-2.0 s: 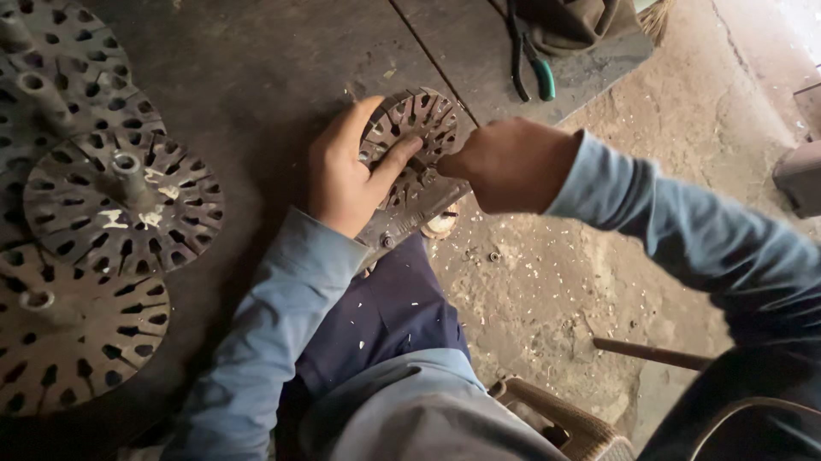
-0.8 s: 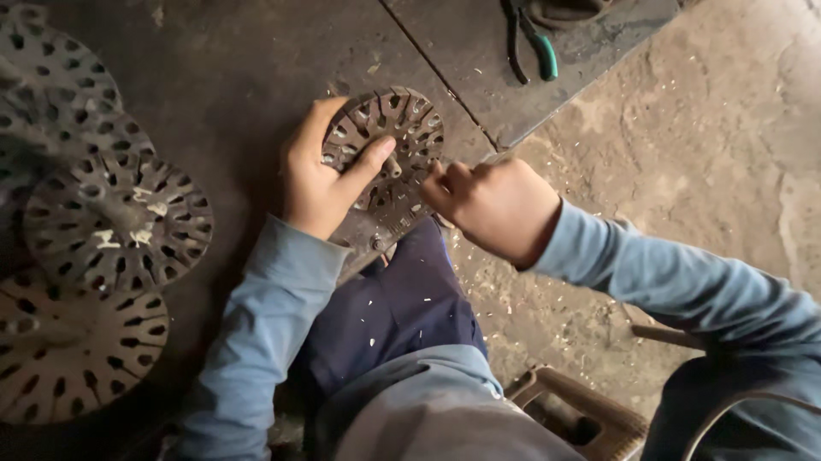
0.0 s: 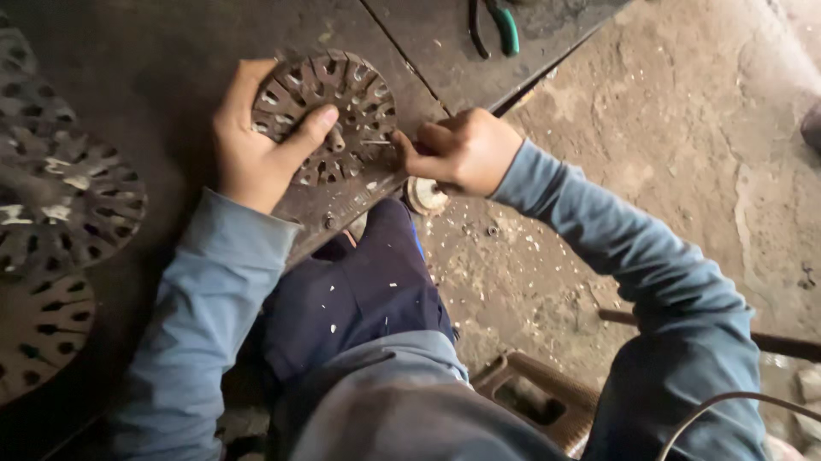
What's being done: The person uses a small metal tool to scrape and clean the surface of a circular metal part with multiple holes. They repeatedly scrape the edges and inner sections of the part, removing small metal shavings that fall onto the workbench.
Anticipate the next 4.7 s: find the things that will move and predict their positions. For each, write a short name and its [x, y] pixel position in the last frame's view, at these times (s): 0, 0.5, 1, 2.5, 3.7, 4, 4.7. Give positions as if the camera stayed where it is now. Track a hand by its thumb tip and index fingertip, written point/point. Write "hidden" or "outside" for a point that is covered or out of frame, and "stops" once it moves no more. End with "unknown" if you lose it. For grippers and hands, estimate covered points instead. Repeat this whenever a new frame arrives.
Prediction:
small slotted metal stator disc with shaft: [326, 118] [327, 113] [325, 113] [322, 128] [342, 139] stops
thin metal scraping tool with dark handle: [387, 143] [385, 138] [385, 139] [381, 162] hidden hidden hidden
left hand: [330, 114]/[300, 81] [328, 105]/[292, 73] [332, 107]/[301, 71] [326, 127]/[300, 100] [332, 131]/[310, 120] unknown
right hand: [432, 177]/[403, 149] [422, 170]/[392, 141] [426, 156]/[396, 140] [407, 191]/[386, 160] [371, 258]/[381, 242] [344, 361]/[323, 356] [325, 258]/[320, 243]

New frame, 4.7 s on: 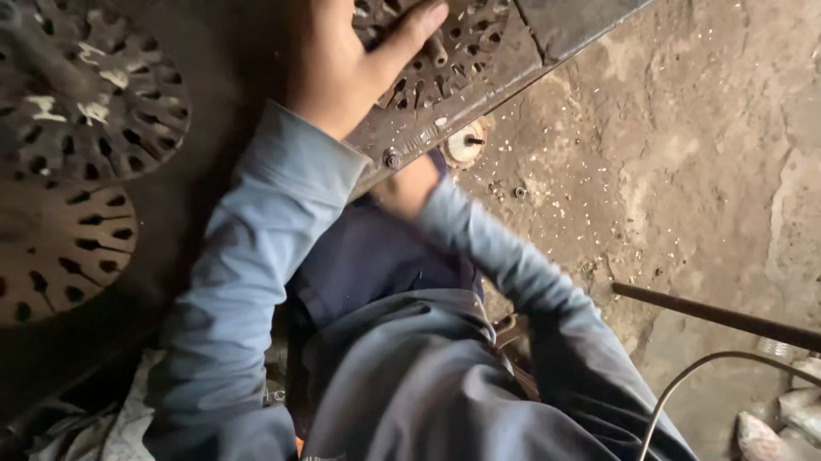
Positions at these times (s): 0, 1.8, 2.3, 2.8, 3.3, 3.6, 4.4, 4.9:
small slotted metal stator disc with shaft: [431, 41] hidden [359, 68] [359, 68] hidden hidden hidden hidden
thin metal scraping tool with dark handle: hidden hidden hidden hidden hidden hidden [423, 117] [419, 151]
right hand: [365, 195]/[363, 178] [535, 247]/[538, 218] [551, 275]/[551, 250] [605, 222]/[597, 211] [591, 211]/[581, 215] [604, 208]/[591, 210] [585, 265]/[572, 246] [603, 233]/[589, 227]

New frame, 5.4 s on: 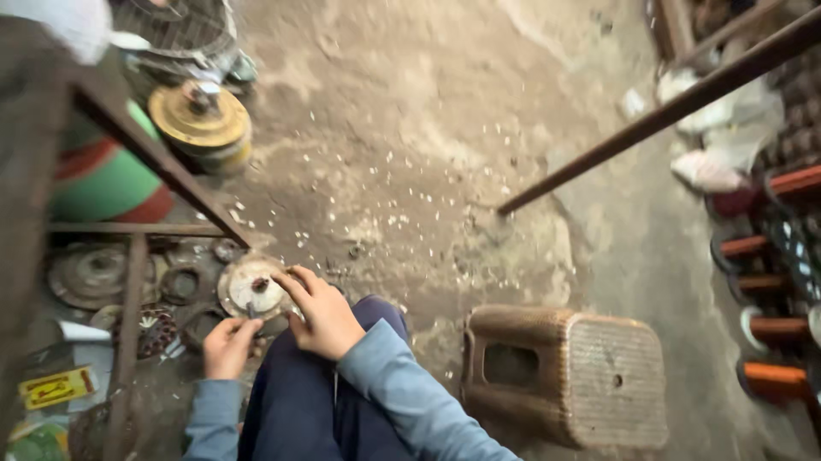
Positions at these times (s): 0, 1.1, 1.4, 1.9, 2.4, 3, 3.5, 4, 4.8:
thin metal scraping tool with dark handle: [250, 314] outside outside outside outside outside outside outside outside
left hand: [262, 316]/[260, 319] outside outside outside outside outside outside outside outside
right hand: [292, 317]/[278, 271] outside outside outside outside outside outside outside outside

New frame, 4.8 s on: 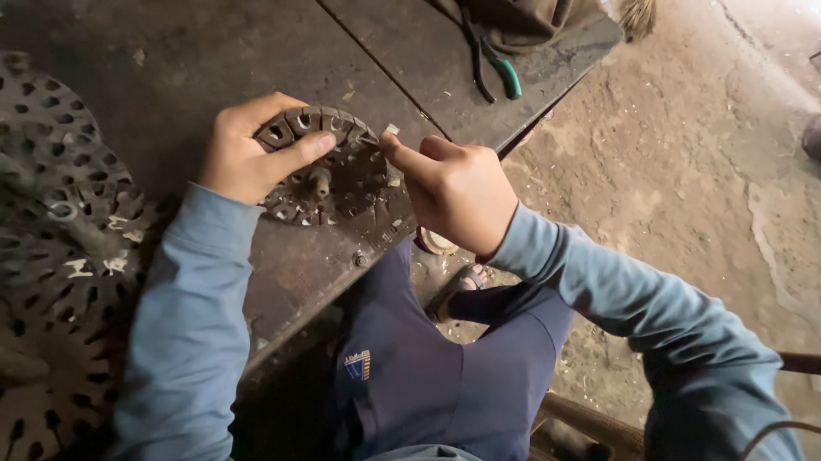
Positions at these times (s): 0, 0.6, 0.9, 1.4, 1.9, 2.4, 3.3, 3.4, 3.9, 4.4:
small slotted metal stator disc with shaft: [319, 168] [322, 171] [324, 172] [325, 174] [329, 178] [327, 177] [324, 178] [325, 178] [318, 173] [310, 187]
thin metal scraping tool with dark handle: [381, 143] [381, 143] [381, 146] [379, 148] [373, 143] [389, 150] [381, 148] [380, 151] [382, 152] [368, 214]
left hand: [330, 139]/[321, 121] [335, 144]/[321, 125] [331, 141]/[320, 123] [340, 149]/[328, 131] [346, 151]/[331, 131] [345, 153]/[327, 132] [337, 153]/[322, 137] [336, 152]/[321, 136] [328, 137]/[312, 120] [314, 148]/[305, 121]
right hand: [419, 177]/[386, 139] [414, 179]/[389, 153] [413, 183]/[386, 141] [421, 174]/[380, 151] [423, 175]/[389, 151] [424, 162]/[389, 151] [436, 170]/[395, 146] [424, 181]/[383, 145] [406, 213]/[384, 168] [394, 252]/[375, 217]

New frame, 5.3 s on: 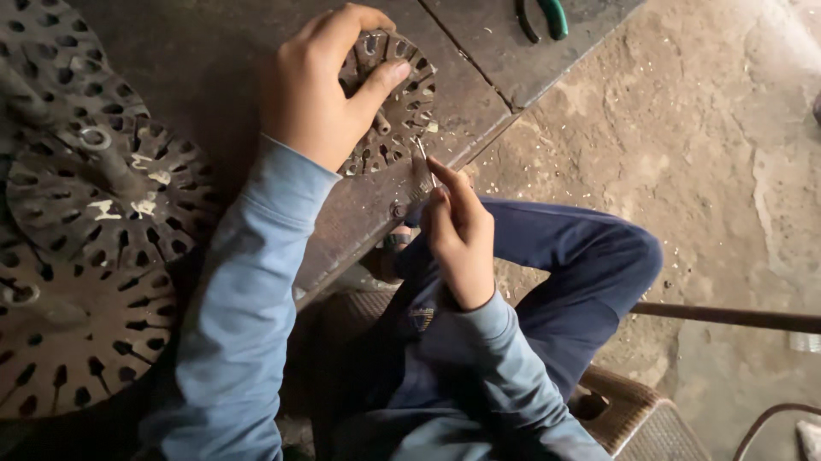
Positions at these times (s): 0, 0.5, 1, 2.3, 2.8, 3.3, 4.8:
small slotted metal stator disc with shaft: [376, 105] [378, 108] [382, 109] [396, 116] [386, 120] stops
thin metal scraping tool with dark handle: [430, 172] [442, 175] [443, 155] [437, 166] [427, 162] stops
left hand: [398, 67]/[381, 31] [398, 70]/[381, 36] [397, 74]/[377, 47] [419, 88]/[401, 57] [421, 87]/[399, 56] [418, 92]/[401, 58] [430, 96]/[414, 55]
right hand: [436, 194]/[429, 164] [455, 196]/[448, 177] [467, 178]/[450, 157] [473, 205]/[444, 163] [464, 199]/[428, 160] [471, 207]/[435, 166] [456, 193]/[430, 172]

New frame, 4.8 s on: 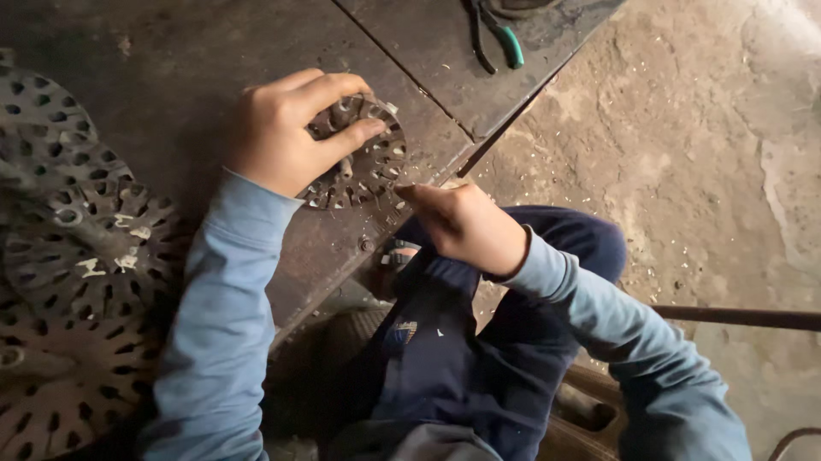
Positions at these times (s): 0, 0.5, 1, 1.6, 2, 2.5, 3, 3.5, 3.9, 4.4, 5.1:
small slotted metal stator disc with shaft: [345, 152] [346, 156] [348, 156] [340, 153] [344, 154] [342, 154] [341, 153] [328, 146] [329, 150] stops
thin metal scraping tool with dark handle: [395, 188] [393, 194] [396, 203] [408, 228] [393, 207] [376, 207] [370, 209] [366, 197] [387, 206] [390, 208] [393, 192]
left hand: [382, 127]/[363, 92] [373, 128]/[358, 95] [374, 136]/[360, 101] [369, 125]/[346, 98] [374, 118]/[348, 92] [373, 118]/[346, 92] [370, 115]/[343, 80] [360, 105]/[328, 77] [359, 102]/[327, 85] [359, 105]/[326, 87] [357, 101]/[318, 86]
right hand: [423, 215]/[396, 196] [432, 226]/[395, 190] [419, 218]/[397, 203] [409, 256]/[397, 227] [410, 231]/[395, 203] [393, 235]/[372, 204] [386, 232]/[370, 211] [388, 221]/[368, 196] [394, 218]/[379, 199] [397, 217]/[378, 199] [411, 202]/[389, 185]

